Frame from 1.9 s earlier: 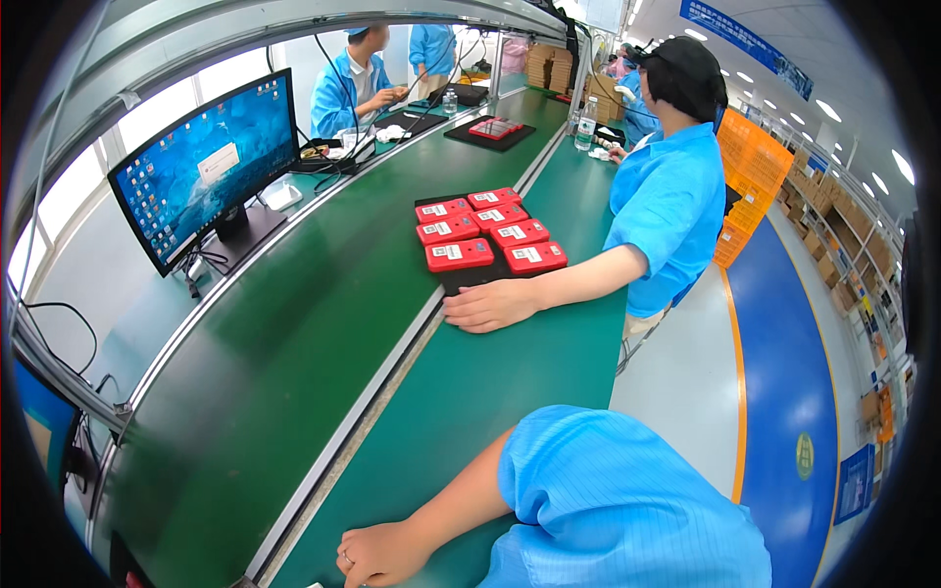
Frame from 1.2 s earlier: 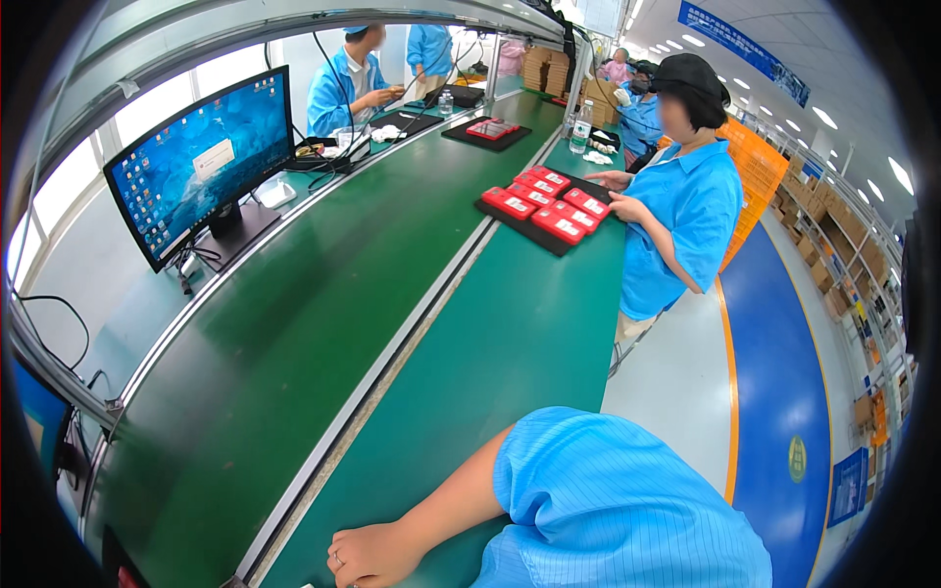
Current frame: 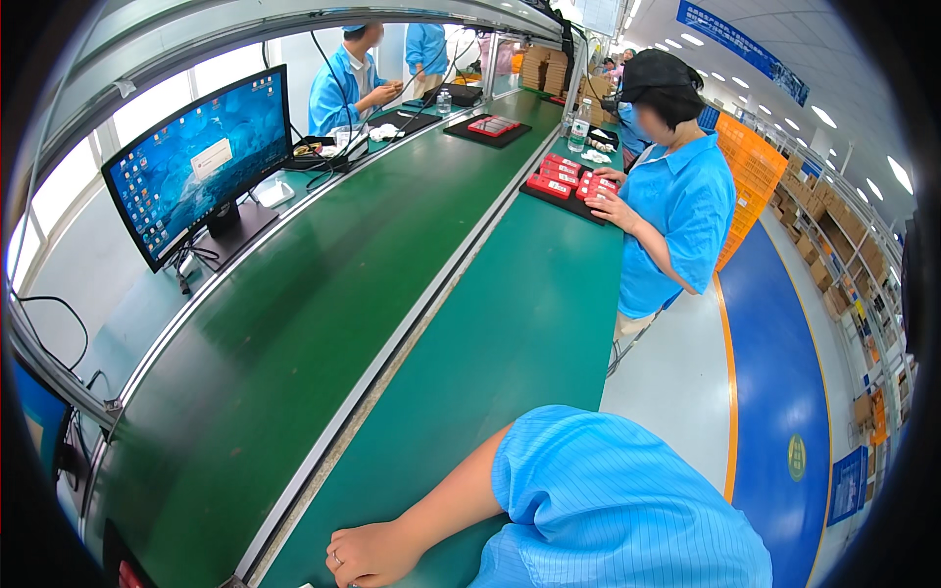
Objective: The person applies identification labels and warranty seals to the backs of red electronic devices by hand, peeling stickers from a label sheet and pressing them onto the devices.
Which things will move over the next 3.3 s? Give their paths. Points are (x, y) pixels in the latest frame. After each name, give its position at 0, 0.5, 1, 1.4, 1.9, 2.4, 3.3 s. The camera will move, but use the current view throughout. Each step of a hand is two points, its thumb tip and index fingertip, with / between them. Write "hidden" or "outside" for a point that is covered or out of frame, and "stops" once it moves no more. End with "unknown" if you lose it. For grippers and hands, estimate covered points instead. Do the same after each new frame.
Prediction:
left hand: outside outside outside outside outside outside outside/(356, 587)
right hand: outside outside outside (354, 587)/outside outside outside (382, 570)/(362, 579)

